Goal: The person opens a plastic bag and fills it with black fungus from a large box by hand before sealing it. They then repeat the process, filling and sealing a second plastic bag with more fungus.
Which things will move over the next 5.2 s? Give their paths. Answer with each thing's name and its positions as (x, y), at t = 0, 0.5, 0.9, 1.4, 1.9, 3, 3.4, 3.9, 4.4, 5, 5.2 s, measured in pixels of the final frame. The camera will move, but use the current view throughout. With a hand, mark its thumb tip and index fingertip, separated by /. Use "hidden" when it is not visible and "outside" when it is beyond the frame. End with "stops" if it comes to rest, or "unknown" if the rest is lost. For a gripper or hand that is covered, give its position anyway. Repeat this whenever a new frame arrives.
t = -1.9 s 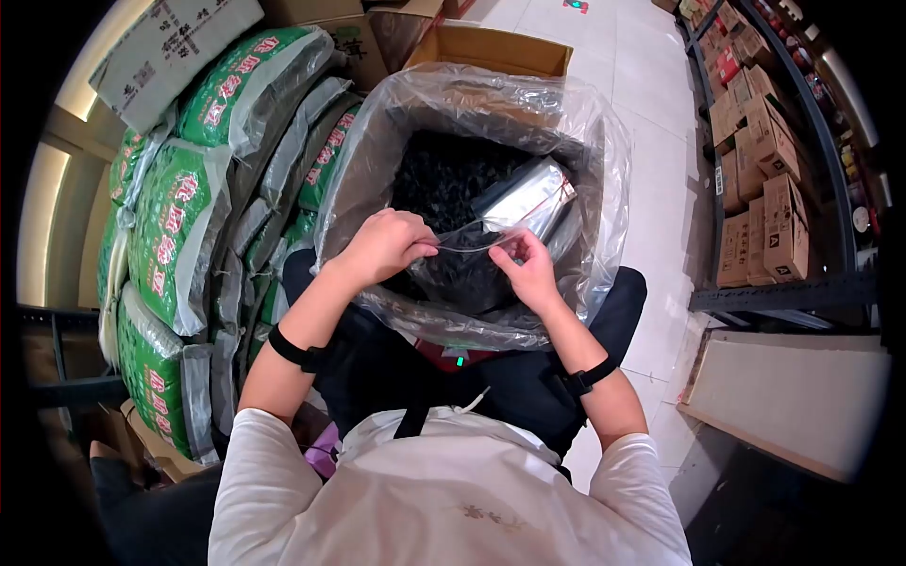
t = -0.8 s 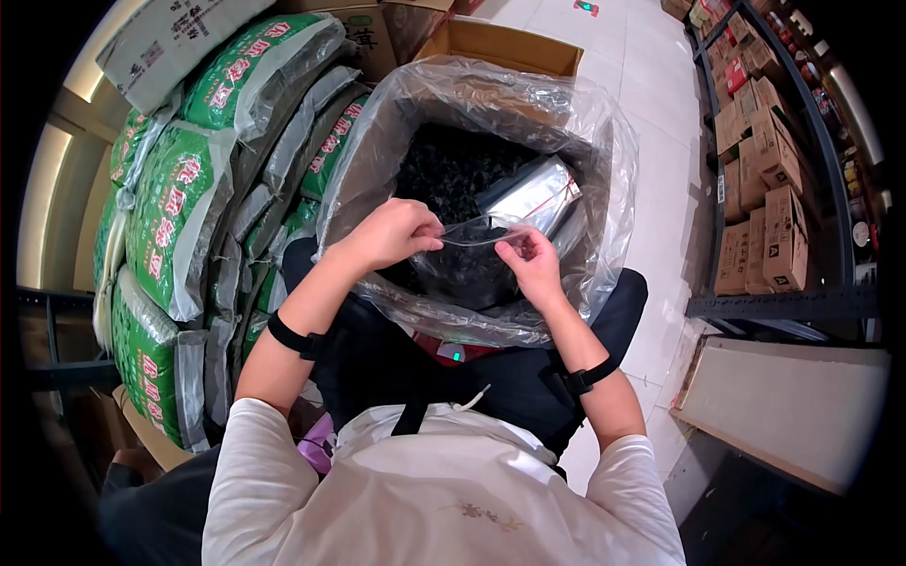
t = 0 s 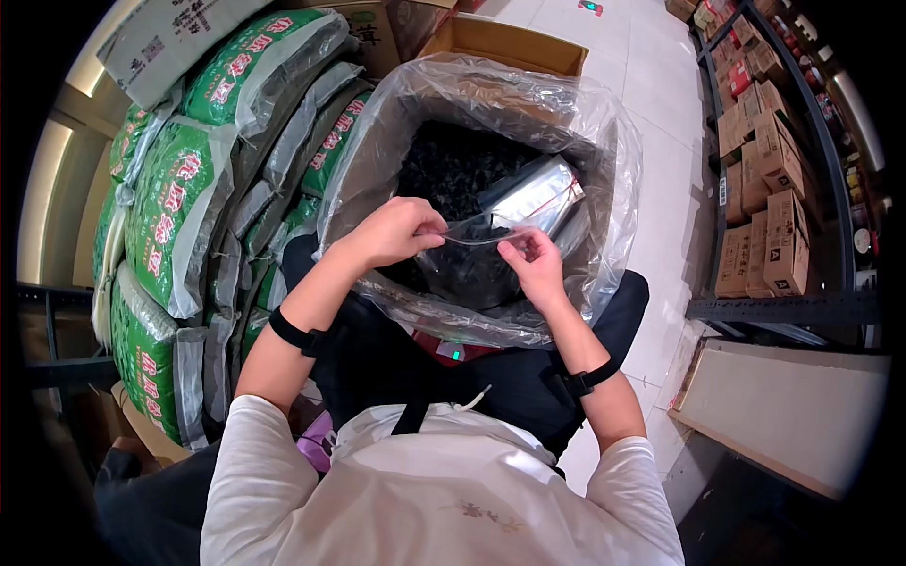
clear zip bag of black fungus: (471, 263) (471, 262) (468, 261) (469, 259) (465, 259) (456, 269) (460, 271) (453, 260) (494, 224) (501, 224) (502, 221)
left hand: (437, 234)/(443, 223) (437, 233)/(437, 225) (439, 233)/(439, 225) (436, 229)/(433, 223) (430, 234)/(441, 212) (431, 259)/(446, 251) (437, 252)/(449, 240) (454, 223)/(462, 201) (475, 261)/(484, 195) (474, 255)/(458, 213) (475, 251)/(467, 202)
right hand: (500, 241)/(507, 231) (498, 241)/(505, 230) (499, 242)/(504, 230) (496, 244)/(503, 226) (499, 243)/(506, 230) (457, 280)/(476, 240) (491, 242)/(495, 239) (489, 245)/(495, 240) (537, 224)/(540, 224) (582, 187)/(585, 170) (592, 183)/(596, 168)

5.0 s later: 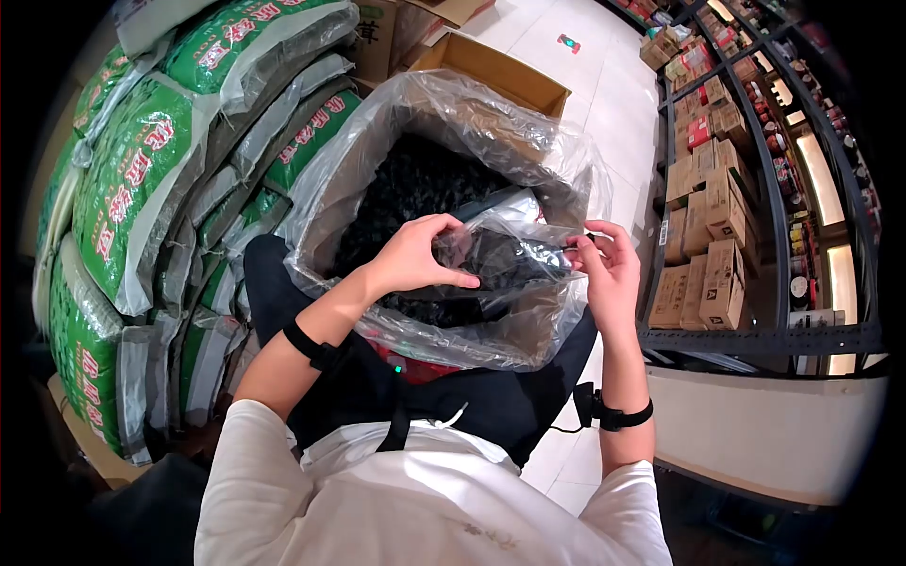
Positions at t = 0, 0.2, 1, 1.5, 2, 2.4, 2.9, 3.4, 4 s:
clear zip bag of black fungus: (503, 256) (505, 254) (499, 253) (497, 261) (492, 260) (487, 262) (491, 274) (489, 279) (480, 284)
long piece of dried black fungus: (555, 259) (563, 258) (587, 256) (589, 245) (570, 243) (566, 244) (573, 262) (557, 259) (547, 269)
left hand: (471, 282)/(456, 239) (474, 278)/(467, 229) (468, 283)/(460, 237) (463, 285)/(456, 233) (460, 283)/(448, 235) (459, 285)/(446, 237) (456, 297)/(450, 250) (458, 303)/(449, 260) (449, 302)/(446, 251)
right hand: (583, 235)/(586, 219) (593, 233)/(595, 220) (624, 213)/(616, 204) (588, 243)/(624, 193) (555, 245)/(574, 229) (561, 244)/(576, 232) (554, 266)/(568, 248) (531, 254)/(547, 238) (524, 268)/(532, 249)

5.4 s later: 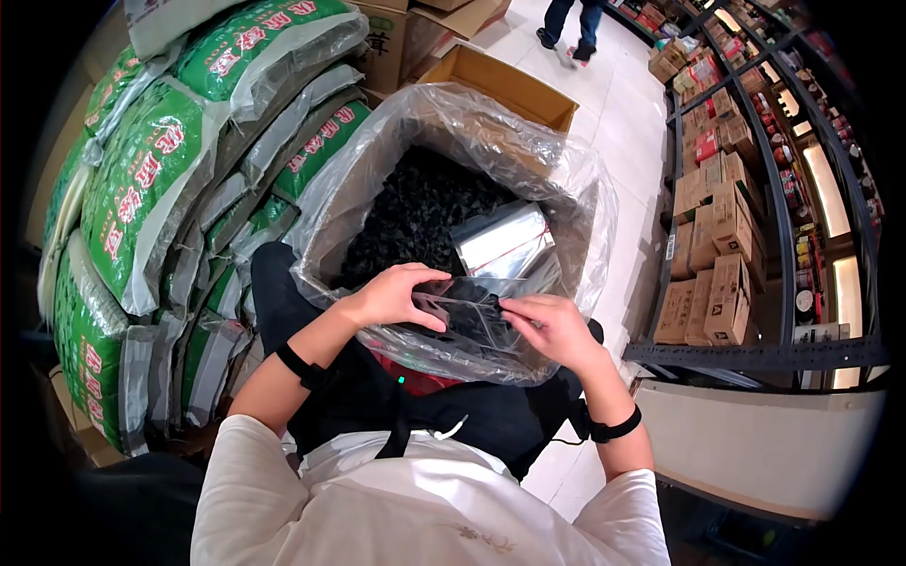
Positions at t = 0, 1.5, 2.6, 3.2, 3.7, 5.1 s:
clear zip bag of black fungus: (464, 310) (441, 321) (445, 317) (433, 315) (429, 314) (500, 289)
left hand: (437, 330)/(447, 274) (444, 318)/(455, 287) (443, 308)/(451, 285) (439, 295)/(448, 285) (436, 292)/(447, 288) (460, 242)/(469, 233)
right hand: (511, 322)/(505, 305) (473, 347)/(471, 315) (473, 344)/(469, 300) (456, 339)/(462, 300) (451, 330)/(449, 298) (546, 253)/(559, 255)

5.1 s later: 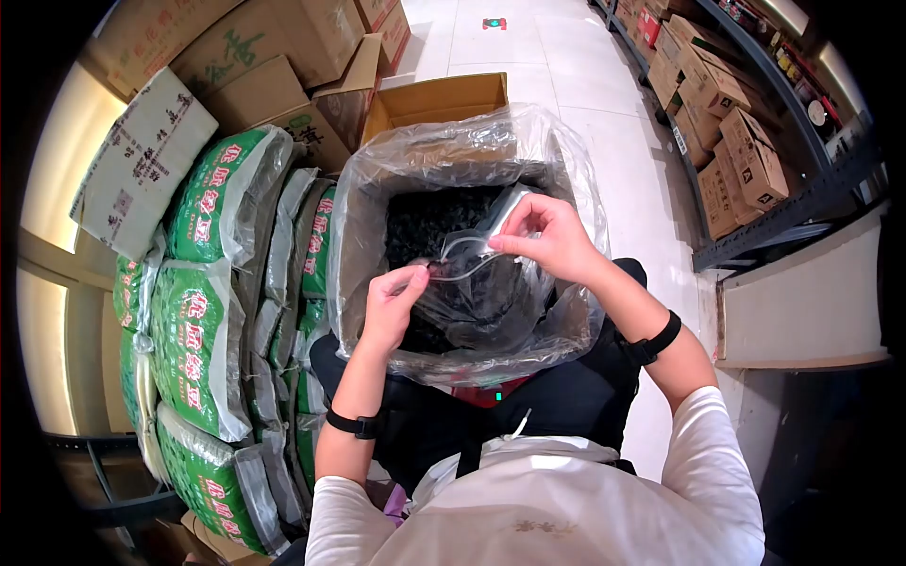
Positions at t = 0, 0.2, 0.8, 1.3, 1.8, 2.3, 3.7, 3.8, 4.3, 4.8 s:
clear zip bag of black fungus: (478, 293) (470, 289) (457, 286) (461, 301) (469, 296) (457, 291) (457, 327) (458, 325) (464, 326) (467, 316)
curled piece of dried black fungus: hidden hidden hidden hidden (484, 263) (500, 234) (479, 308) (478, 301) (487, 302) (490, 292)
left hand: (428, 272)/(435, 259) (420, 259)/(432, 256) (428, 265)/(432, 250) (444, 285)/(443, 263) (434, 296)/(431, 276) (427, 294)/(421, 274) (447, 310)/(442, 288) (445, 310)/(439, 287) (449, 313)/(446, 291) (439, 307)/(435, 282)
right hand: (493, 243)/(510, 236) (494, 234)/(506, 224) (472, 241)/(472, 234) (506, 280)/(495, 270) (513, 251)/(509, 240) (523, 203)/(518, 216) (487, 328)/(478, 312) (482, 318)/(473, 300) (488, 317)/(476, 302) (497, 297)/(489, 283)

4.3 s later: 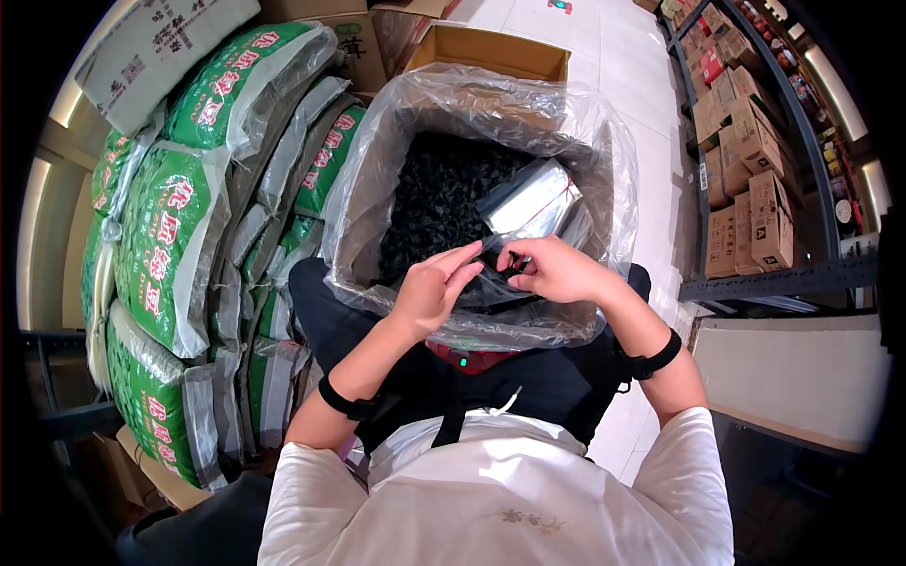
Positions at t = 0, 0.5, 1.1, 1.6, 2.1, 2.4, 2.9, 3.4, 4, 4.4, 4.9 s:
clear zip bag of black fungus: (486, 283) (493, 273) (498, 271) (503, 267) (495, 270) (497, 272) (478, 283) (461, 281) (447, 277) (462, 273) (482, 274)
curled piece of dried black fungus: (515, 265) (531, 256) (535, 232) (541, 217) (545, 246) hidden hidden hidden hidden hidden hidden
left hand: (476, 265)/(478, 241) (467, 256)/(468, 228) (468, 256)/(465, 229) (469, 260)/(470, 231) (467, 266)/(466, 231) (474, 276)/(474, 241) (470, 288)/(473, 261) (451, 287)/(457, 275) (445, 270)/(449, 261) (430, 247)/(436, 252) (467, 247)/(466, 215)
right hand: (512, 281)/(504, 262) (537, 263)/(533, 247) (552, 267)/(560, 251) (539, 239)/(534, 223) (541, 257)/(552, 219) (526, 291)/(518, 247) (492, 305)/(488, 286) (460, 302)/(462, 292) (443, 285)/(453, 279) (483, 268)/(489, 250) (502, 252)/(505, 245)

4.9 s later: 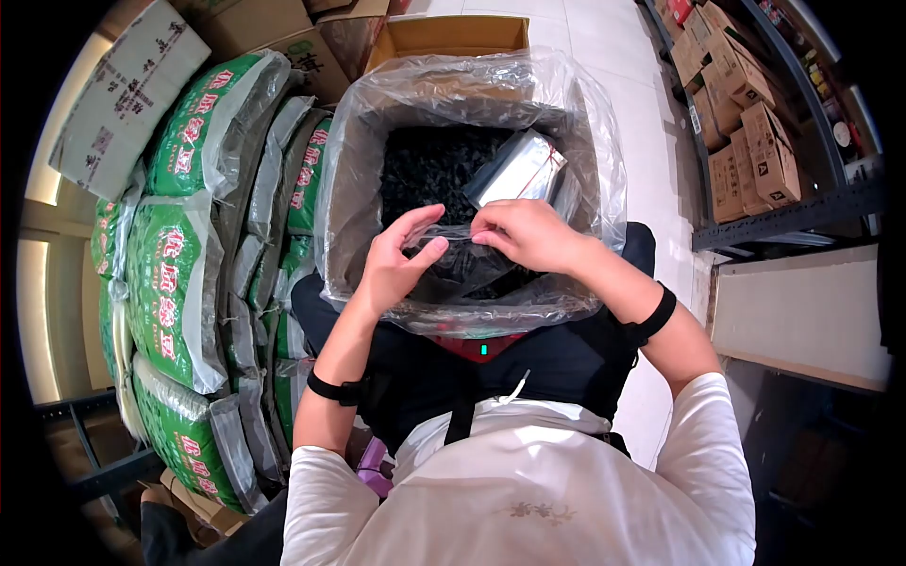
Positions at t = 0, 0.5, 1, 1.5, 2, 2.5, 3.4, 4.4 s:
clear zip bag of black fungus: (463, 263) (491, 215) (491, 171) (481, 204) (465, 256) (462, 256) (474, 261) (477, 262)
left hand: (443, 239)/(437, 206) (445, 221)/(440, 202) (407, 199)/(412, 202) (410, 206)/(417, 211) (445, 234)/(441, 224) (437, 228)/(433, 219) (451, 233)/(450, 226) (456, 230)/(451, 229)
right hand: (478, 237)/(482, 229) (531, 160)/(535, 157) (577, 134)/(577, 133) (555, 182)/(554, 183) (496, 237)/(495, 234) (488, 227)/(489, 221) (476, 230)/(479, 227) (486, 240)/(485, 226)

